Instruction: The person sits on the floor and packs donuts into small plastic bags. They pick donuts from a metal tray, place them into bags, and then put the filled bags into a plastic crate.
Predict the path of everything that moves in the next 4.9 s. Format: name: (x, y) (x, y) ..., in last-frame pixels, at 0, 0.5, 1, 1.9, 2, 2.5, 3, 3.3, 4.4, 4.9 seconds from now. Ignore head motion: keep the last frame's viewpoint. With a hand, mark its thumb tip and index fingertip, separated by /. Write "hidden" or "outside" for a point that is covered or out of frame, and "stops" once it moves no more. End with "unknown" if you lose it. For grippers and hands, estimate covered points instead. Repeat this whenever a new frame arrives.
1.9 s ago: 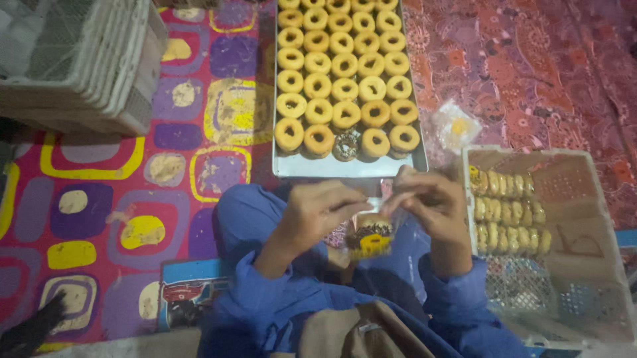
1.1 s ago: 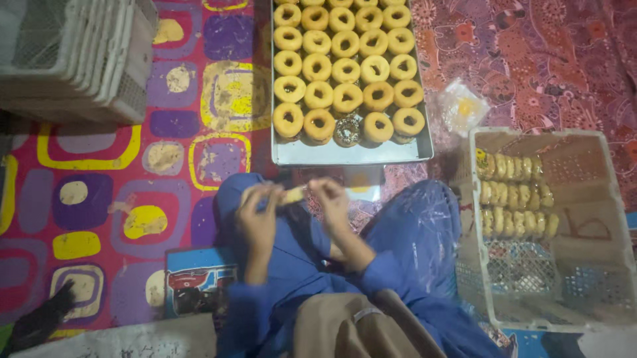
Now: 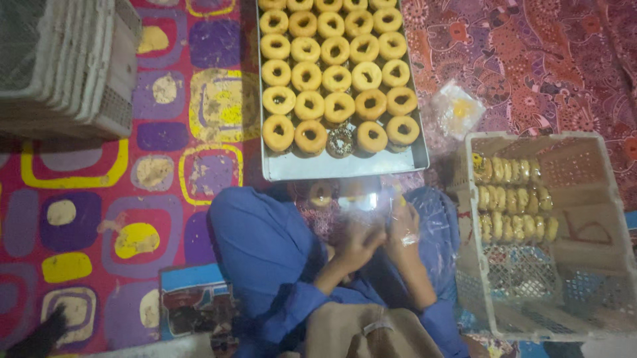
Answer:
chocolate sprinkle donut: (371, 136) (372, 127) (335, 198) hidden hidden hidden (289, 213) (288, 232) (325, 192) (325, 192)
chocolate sprinkle donut: (402, 130) (402, 130) (402, 130) (402, 130) (402, 130) (402, 130) (402, 130) (402, 130) (425, 97) (373, 173)
clear plastic bag with yellow logo: (396, 209) (281, 167) (327, 193) (351, 244) (348, 253) (351, 255) (289, 212) (288, 234) (325, 192) (325, 192)
clear plastic bag with yellow logo: hidden hidden hidden hidden hidden (358, 196) (358, 196) (358, 196) (303, 195) (315, 171)
left hand: (380, 232)/(365, 206) (257, 164)/(268, 158) (297, 181)/(310, 161) (348, 263)/(345, 255) (346, 266)/(342, 253) (336, 277)/(335, 268) (274, 220)/(271, 219) (278, 232)/(275, 234) (290, 184)/(298, 183) (294, 159)/(312, 152)
right hand: (373, 233)/(378, 211) (365, 130)/(379, 104) (336, 213)/(362, 163) (359, 262)/(360, 246) (352, 262)/(358, 251) (370, 266)/(363, 261) (303, 218)/(304, 219) (322, 215)/(325, 217) (402, 121)/(401, 104) (367, 197)/(408, 157)

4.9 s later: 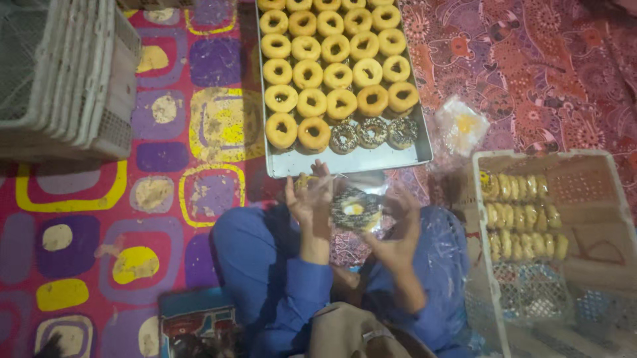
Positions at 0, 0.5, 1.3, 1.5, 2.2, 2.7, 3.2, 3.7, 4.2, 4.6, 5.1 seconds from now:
chocolate sprinkle donut in a clear bag: (320, 212) (320, 212) (320, 212) (320, 212) (320, 212) (318, 206) (301, 262) (506, 288) (494, 274) stops
chocolate sprinkle donut: (322, 207) (322, 207) (322, 207) (322, 207) (322, 207) (314, 204) (303, 251) (518, 285) (505, 273) (505, 273) hidden
chocolate sprinkle donut: (355, 209) (316, 232) (341, 322) (299, 281) (272, 255) (305, 206) (321, 242) (547, 283) hidden hidden hidden
clear plastic bag with yellow logo: (322, 207) (322, 207) (322, 207) (322, 207) (322, 207) (314, 204) (301, 250) (514, 285) hidden hidden hidden
clear plastic bag with yellow logo: (311, 187) (316, 188) (356, 197) (355, 220) (279, 246) (307, 203) (291, 239) (517, 283) hidden hidden hidden
clear plastic bag with yellow logo: (358, 206) (358, 206) (358, 206) (358, 206) (358, 206) (358, 206) (358, 206) (358, 206) (358, 206) (354, 211) (259, 197)
left hand: (288, 178)/(306, 169) (315, 187)/(320, 159) (357, 229)/(356, 222) (353, 241)/(353, 232) (266, 247)/(263, 250) (316, 196)/(308, 197) (296, 255)/(285, 220) (325, 237)/(331, 223) (312, 228)/(316, 223) (329, 222)/(324, 212) (248, 196)/(259, 190)
right hand: (361, 215)/(399, 173) (336, 208)/(365, 161) (381, 225)/(374, 212) (377, 224)/(375, 214) (295, 240)/(295, 250) (311, 205)/(329, 200) (289, 273)/(292, 228) (499, 289)/(534, 286) (398, 216)/(395, 200) (351, 199)/(352, 196) (305, 196)/(298, 171)

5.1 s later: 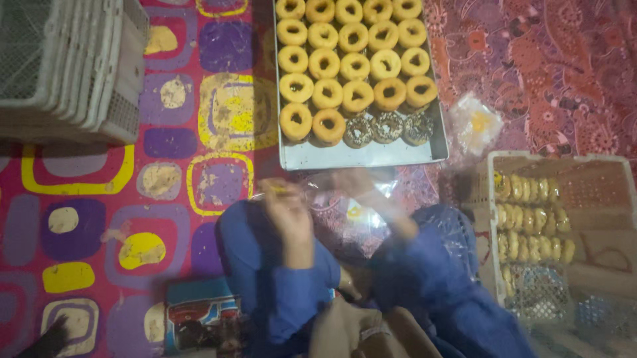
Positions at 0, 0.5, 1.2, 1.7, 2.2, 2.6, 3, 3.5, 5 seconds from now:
chocolate sprinkle donut: (328, 125) (365, 148) (327, 168) (394, 259) (350, 260) (294, 218) (319, 202) (326, 201) (326, 201)
chocolate sprinkle donut: (296, 120) (296, 120) (296, 120) (296, 120) (296, 120) (296, 120) (296, 120) (296, 120) (303, 188)
clear plastic bag with yellow logo: (282, 190) (279, 168) (328, 167) (395, 249) (352, 257) (294, 218) (319, 202) (326, 201) (326, 201)
clear plastic bag with yellow logo: hidden hidden hidden hidden (371, 219) (371, 219) (356, 217) (359, 214) (307, 204)
left hand: (272, 187)/(282, 183) (253, 168)/(269, 157) (326, 168)/(341, 144) (372, 211)/(371, 198) (329, 233)/(330, 229) (282, 226)/(278, 227) (310, 196)/(306, 200) (381, 224)/(382, 218) (300, 192)/(310, 168)
right hand: (331, 193)/(327, 167) (353, 160)/(362, 114) (361, 194)/(392, 158) (430, 212)/(439, 173) (433, 192)/(437, 178) (313, 222)/(311, 225) (348, 205)/(348, 191) (365, 238)/(358, 214) (342, 216)/(366, 182)

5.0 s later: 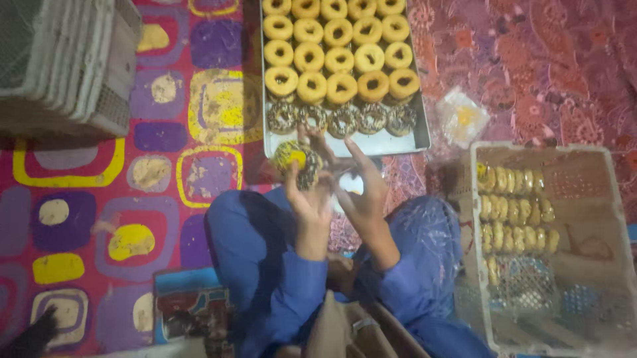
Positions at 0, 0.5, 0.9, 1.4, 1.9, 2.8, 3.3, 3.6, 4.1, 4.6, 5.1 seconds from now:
chocolate sprinkle donut: (297, 164) (369, 221) (369, 195) (289, 200) (323, 165) hidden hidden hidden (341, 171) stops
chocolate sprinkle donut: (401, 119) (401, 119) (401, 119) (401, 119) (401, 119) (411, 110) (370, 185) (332, 178) (352, 182) (374, 194) (329, 202)
clear plastic bag with yellow logo: (295, 162) (373, 216) (378, 194) (290, 198) (325, 161) hidden hidden hidden (345, 175) stops
clear plastic bag with yellow logo: hidden hidden hidden (359, 194) (349, 189) (319, 179) (326, 174) (329, 174) (353, 182) (377, 194) (334, 204)
left hand: (292, 165)/(302, 143) (351, 196)/(351, 188) (351, 217)/(355, 209) (278, 206)/(272, 208) (312, 177)/(308, 174) (298, 180)/(303, 179) (303, 172)/(320, 164) (312, 173)/(321, 158) (326, 188)/(312, 170) (365, 215)/(359, 209) (327, 214)/(326, 208)
right hand: (333, 186)/(354, 150) (391, 180)/(398, 150) (372, 212)/(372, 200) (298, 211)/(298, 218) (354, 179)/(360, 176) (406, 116)/(416, 86) (369, 208)/(391, 162) (337, 204)/(356, 157) (364, 189)/(385, 162) (374, 223)/(373, 209) (403, 189)/(408, 185)

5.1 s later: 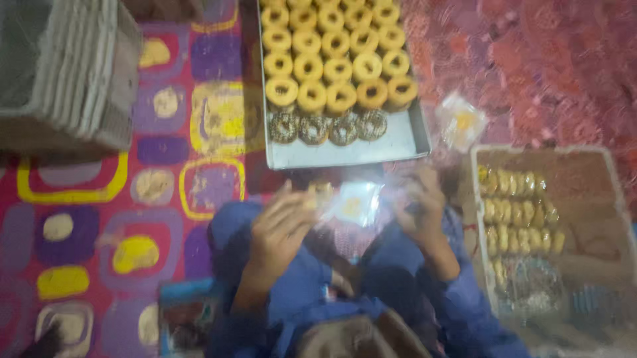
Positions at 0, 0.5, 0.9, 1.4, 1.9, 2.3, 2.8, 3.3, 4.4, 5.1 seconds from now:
chocolate sprinkle donut: hidden hidden hidden hidden (305, 200) (320, 244) (479, 275) (507, 257) stops
chocolate sprinkle donut: (320, 190) (320, 190) (320, 190) (310, 186) (306, 184) (341, 225) (503, 277) (519, 257) stops
chocolate sprinkle donut: (312, 202) (320, 198) (288, 204) (302, 183) (304, 193) (322, 218) (433, 238) (531, 257) stops
chocolate sprinkle donut: (371, 125) (371, 125) (371, 125) (371, 125) (371, 125) (371, 125) (371, 125) (371, 125) (378, 109) (331, 180)
clear plastic bag with yellow logo: (315, 204) (325, 196) (285, 198) (301, 178) (305, 186) (339, 213) hidden hidden hidden hidden
clear plastic bag with yellow logo: (356, 204) (356, 204) (356, 204) (356, 204) (356, 204) (356, 204) (356, 204) (361, 191) (274, 183) (318, 172)
left hand: (315, 213)/(313, 207) (322, 214)/(324, 205) (275, 170)/(274, 169) (288, 191)/(284, 192) (299, 203)/(287, 186) (301, 215)/(307, 204) (333, 219)/(340, 206) (309, 214)/(312, 208) (258, 174)/(264, 170) (288, 159)/(299, 131)
right hand: (392, 184)/(397, 180) (348, 220)/(339, 214) (326, 195)/(319, 170) (307, 187)/(315, 194) (299, 212)/(318, 182) (325, 251)/(327, 211) (507, 271)/(544, 270) (375, 183)/(378, 171) (365, 131)/(382, 101) (323, 189)/(364, 136)

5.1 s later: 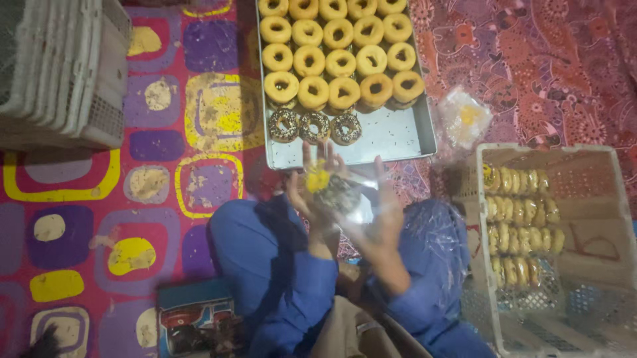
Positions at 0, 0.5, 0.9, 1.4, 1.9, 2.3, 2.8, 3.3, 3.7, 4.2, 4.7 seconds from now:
chocolate sprinkle donut: (336, 194) (323, 201) (349, 194) (301, 232) (273, 206) (313, 177) (315, 180) stops
chocolate sprinkle donut: (345, 128) (345, 128) (345, 128) (345, 128) (345, 128) (345, 128) (345, 128) (359, 153) (305, 164) (351, 180) (358, 201)
clear plastic bag with yellow logo: (323, 185) (323, 201) (351, 194) (301, 228) (273, 206) (314, 181) (315, 182) (316, 183) (316, 183) (316, 183) hidden
clear plastic bag with yellow logo: hidden hidden hidden hidden (352, 188) (345, 196) (320, 204) (263, 161) (303, 159) (357, 180) (362, 207)
left hand: (293, 173)/(303, 143) (333, 192)/(308, 169) (352, 222)/(350, 218) (292, 187)/(294, 188) (271, 215)/(267, 217) (311, 185)/(300, 177) (308, 197)/(316, 191) (235, 159)/(254, 149) (290, 162)/(300, 149) (327, 175)/(313, 155) (357, 231)/(360, 222)
right hand: (329, 204)/(372, 152) (340, 205)/(332, 168) (367, 225)/(363, 208) (344, 220)/(347, 206) (322, 210)/(324, 209) (349, 180)/(353, 181) (339, 229)/(332, 209) (341, 165)/(378, 113) (318, 186)/(342, 132) (354, 196)/(362, 159) (374, 230)/(375, 215)

